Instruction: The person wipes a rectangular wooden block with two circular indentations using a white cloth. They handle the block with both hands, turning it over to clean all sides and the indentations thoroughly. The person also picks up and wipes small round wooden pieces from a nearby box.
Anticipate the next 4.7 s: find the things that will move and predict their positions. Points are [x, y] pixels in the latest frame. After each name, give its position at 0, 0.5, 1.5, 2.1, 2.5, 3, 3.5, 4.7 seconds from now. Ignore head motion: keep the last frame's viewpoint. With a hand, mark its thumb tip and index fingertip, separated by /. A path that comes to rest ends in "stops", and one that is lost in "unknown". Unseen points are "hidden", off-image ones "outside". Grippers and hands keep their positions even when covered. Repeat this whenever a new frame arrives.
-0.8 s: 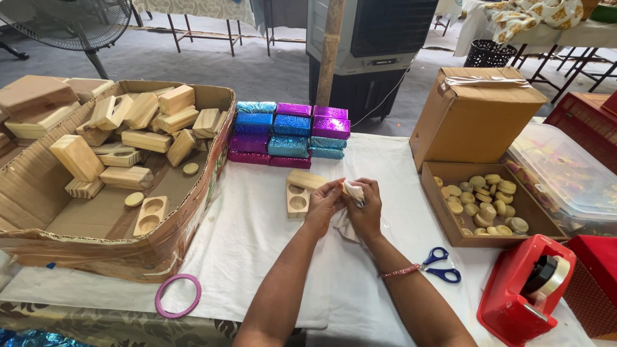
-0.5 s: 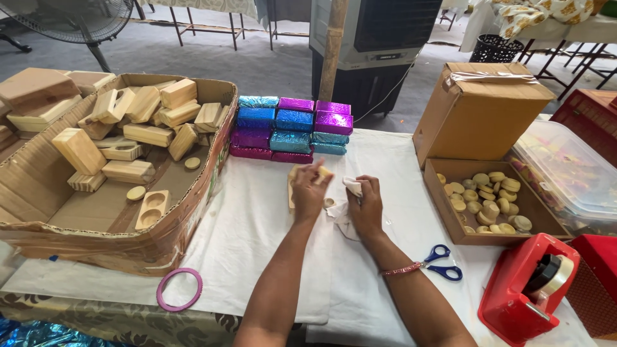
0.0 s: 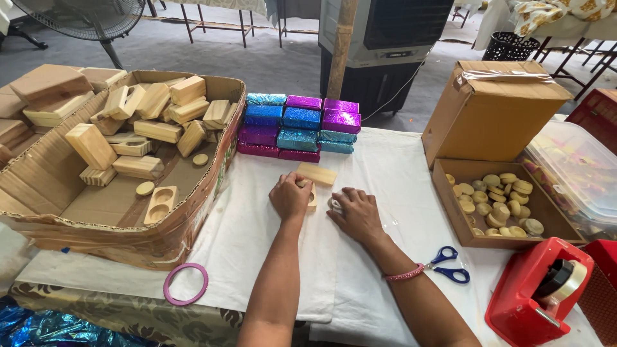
white cloth: [336, 204] [335, 203] [355, 202] [355, 210] [352, 188] [341, 205] [344, 206] [325, 181]
small round wooden disc: hidden hidden [344, 185] [351, 183] [348, 181] [314, 180] hidden hidden
left hand: [309, 181]/[301, 179] [311, 181]/[307, 183] [339, 179]/[348, 176] [342, 179]/[347, 179] [342, 180]/[347, 174] [330, 183]/[324, 176] [319, 192]/[295, 176] [324, 176]/[333, 170]
right hand: [330, 211]/[336, 196] [327, 210]/[332, 195] [360, 196]/[350, 186] [351, 191]/[352, 186] [345, 191]/[349, 176] [347, 197]/[347, 188] [343, 202]/[350, 184] [326, 202]/[331, 186]

